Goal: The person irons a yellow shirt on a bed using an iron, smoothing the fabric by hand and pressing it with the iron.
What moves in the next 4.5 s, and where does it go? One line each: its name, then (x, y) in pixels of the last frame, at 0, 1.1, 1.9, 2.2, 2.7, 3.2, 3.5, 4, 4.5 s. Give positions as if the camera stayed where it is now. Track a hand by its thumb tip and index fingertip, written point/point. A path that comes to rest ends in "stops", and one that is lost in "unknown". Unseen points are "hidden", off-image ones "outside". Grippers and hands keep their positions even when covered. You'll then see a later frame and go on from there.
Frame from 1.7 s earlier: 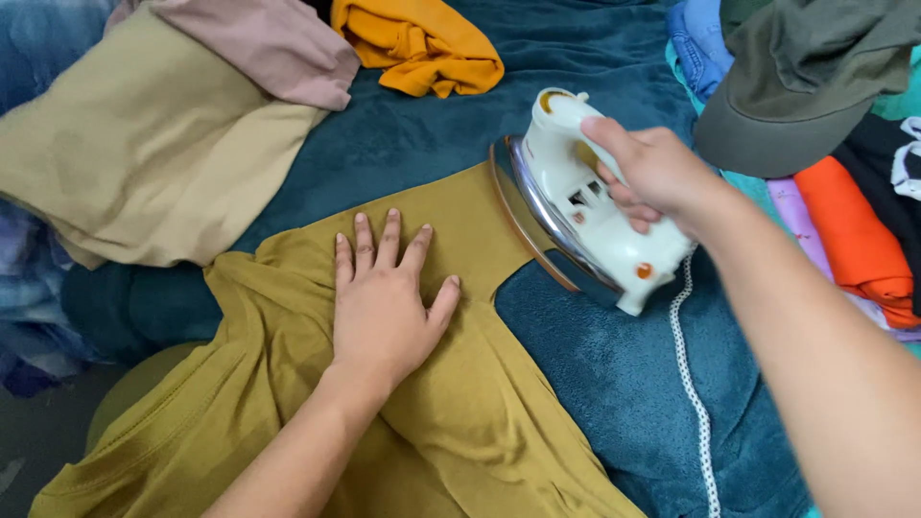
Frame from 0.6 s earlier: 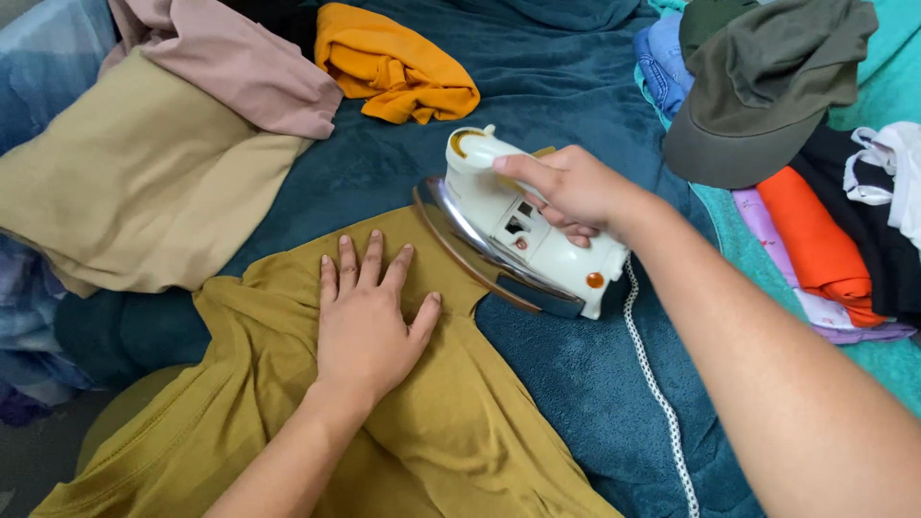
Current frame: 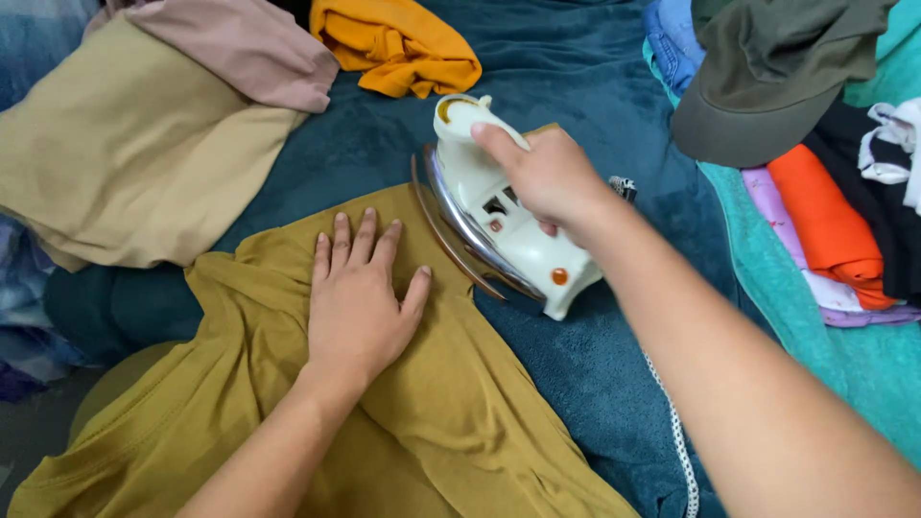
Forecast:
white clothes iron: (507, 216) (375, 213) (370, 213) (437, 210) (537, 231) (532, 189) (546, 218) (564, 207) (571, 172)
left hand: (423, 271)/(391, 221) (357, 295)/(270, 248) (355, 296)/(270, 248) (353, 295)/(273, 249) (353, 298)/(270, 250) (363, 305)/(301, 255) (340, 312)/(341, 266) stops
right hand: (474, 130)/(512, 191) (300, 153)/(372, 189) (295, 156)/(377, 180) (381, 147)/(445, 183) (503, 151)/(551, 218) (507, 99)/(546, 154) (522, 134)/(568, 196) (547, 115)/(580, 173) (559, 83)/(588, 140)

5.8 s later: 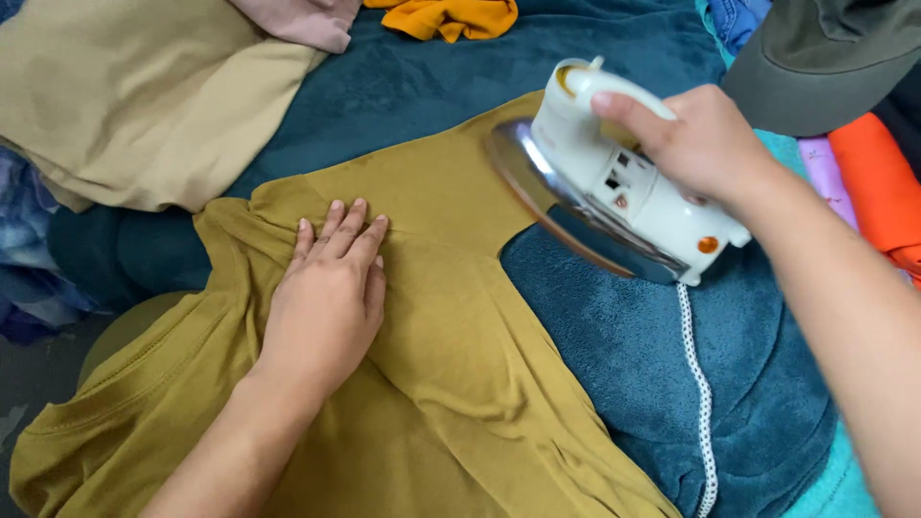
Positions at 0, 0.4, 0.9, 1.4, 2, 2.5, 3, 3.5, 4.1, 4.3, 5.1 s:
white clothes iron: (616, 180) (613, 158) (620, 161) (640, 106) (698, 195) (652, 104) (653, 121) (623, 130) (612, 141) (605, 148) (576, 165)
right hand: (602, 104)/(646, 167) (590, 89)/(625, 145) (607, 83)/(656, 150) (629, 26)/(666, 79) (688, 129)/(731, 198) (639, 27)/(678, 85) (634, 50)/(680, 103) (595, 66)/(641, 115) (582, 65)/(629, 126) (569, 78)/(608, 137) (557, 119)/(589, 141)

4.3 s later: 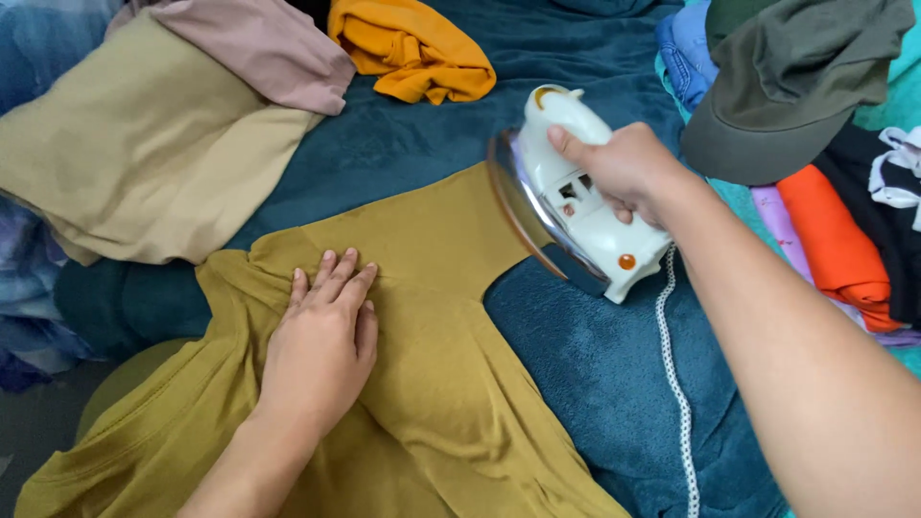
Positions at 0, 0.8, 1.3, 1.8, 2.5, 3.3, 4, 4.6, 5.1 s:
white clothes iron: (578, 194) (553, 209) (558, 235) (540, 214) (508, 224) (438, 221) (467, 199) (508, 196) (564, 201)
left hand: (364, 305)/(367, 267) (366, 306)/(369, 267) (367, 306)/(370, 265) (366, 307)/(368, 268) (367, 308)/(361, 265) (362, 301)/(291, 266) (363, 300)/(297, 268) (362, 303)/(301, 275) (359, 303)/(306, 267)
right hand: (543, 134)/(582, 184) (534, 170)/(565, 188) (573, 204)/(575, 216) (544, 192)/(546, 196) (517, 203)/(511, 196) (440, 191)/(440, 183) (466, 167)/(473, 160) (510, 162)/(525, 163) (578, 165)/(596, 174)

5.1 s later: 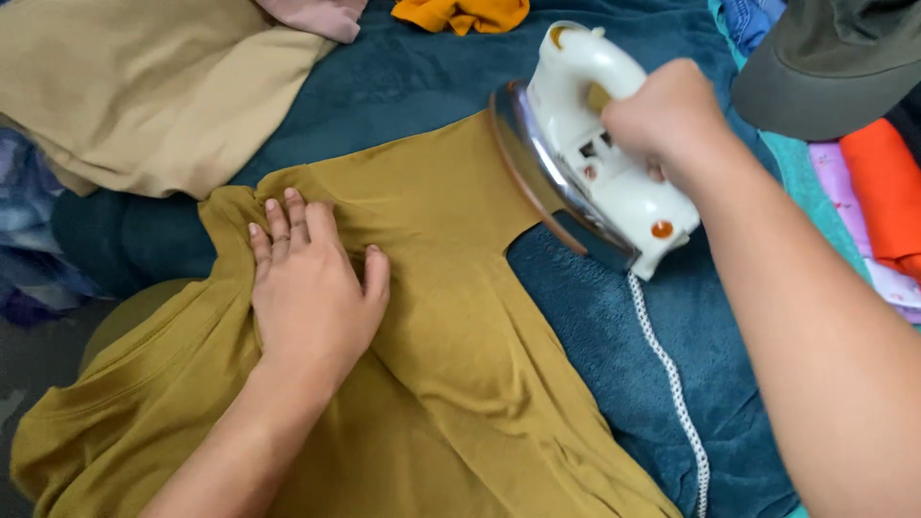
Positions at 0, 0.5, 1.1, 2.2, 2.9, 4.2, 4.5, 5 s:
white clothes iron: (596, 155) (578, 192) (539, 170) (488, 178) (464, 176) (604, 178) (591, 156) (583, 147)
left hand: (372, 251)/(317, 210) (408, 271)/(414, 218) (388, 260)/(384, 222) (370, 261)/(367, 226) (370, 261)/(370, 233) (486, 202)/(483, 145) (490, 204)/(469, 140) (495, 202)/(475, 139)
right hand: (616, 114)/(634, 126) (595, 170)/(598, 165) (547, 146)/(553, 149) (494, 143)/(499, 144) (473, 153)/(479, 163) (620, 142)/(634, 149) (600, 119)/(600, 128) (596, 112)/(603, 115)

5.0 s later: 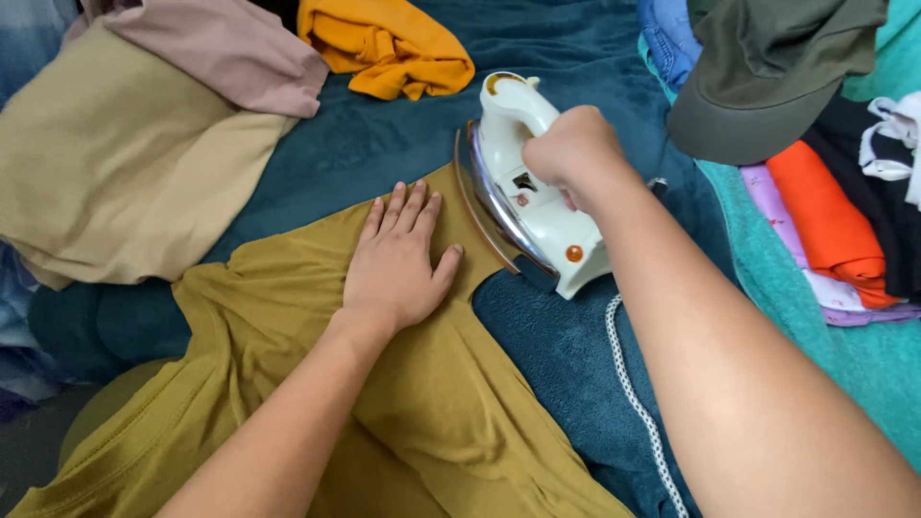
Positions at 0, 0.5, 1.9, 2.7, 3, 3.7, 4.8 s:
white clothes iron: (532, 189) (535, 219) (572, 183) (604, 152) (603, 185) stops
left hand: (456, 247)/(432, 190) (465, 255)/(427, 191) (414, 236)/(377, 166) (513, 232)/(503, 182) (507, 236)/(495, 184) (503, 239)/(492, 187) (484, 227)/(461, 179)
right hand: (539, 156)/(546, 158) (545, 186)/(553, 198) (545, 150)/(595, 153) (570, 118)/(605, 131) (574, 173)/(615, 175) (570, 163)/(611, 165) (569, 120)/(606, 173)

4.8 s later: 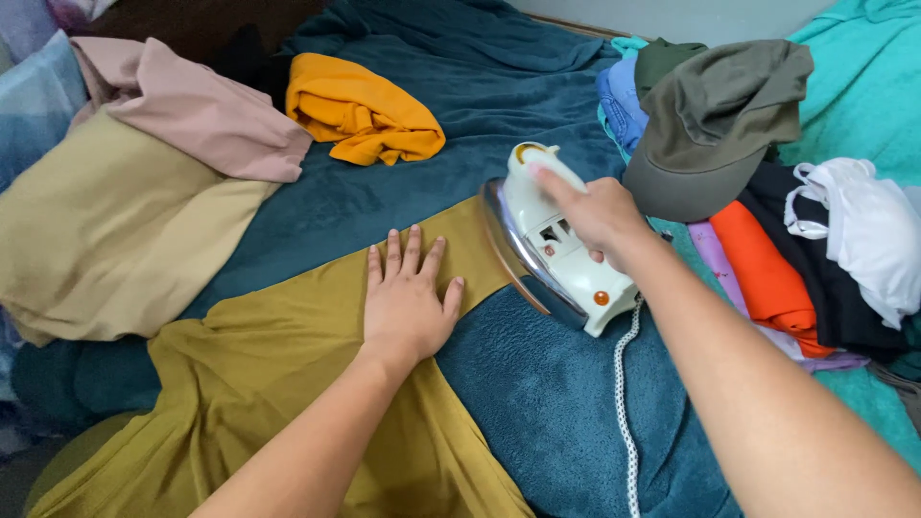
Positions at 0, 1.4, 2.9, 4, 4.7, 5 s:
white clothes iron: (558, 240) (604, 284) (552, 237) (543, 242) (528, 237) (522, 243)
right hand: (530, 185)/(567, 229) (598, 209)/(631, 279) (528, 171)/(566, 229) (512, 189)/(556, 222) (493, 183)/(533, 222) (487, 191)/(534, 223)

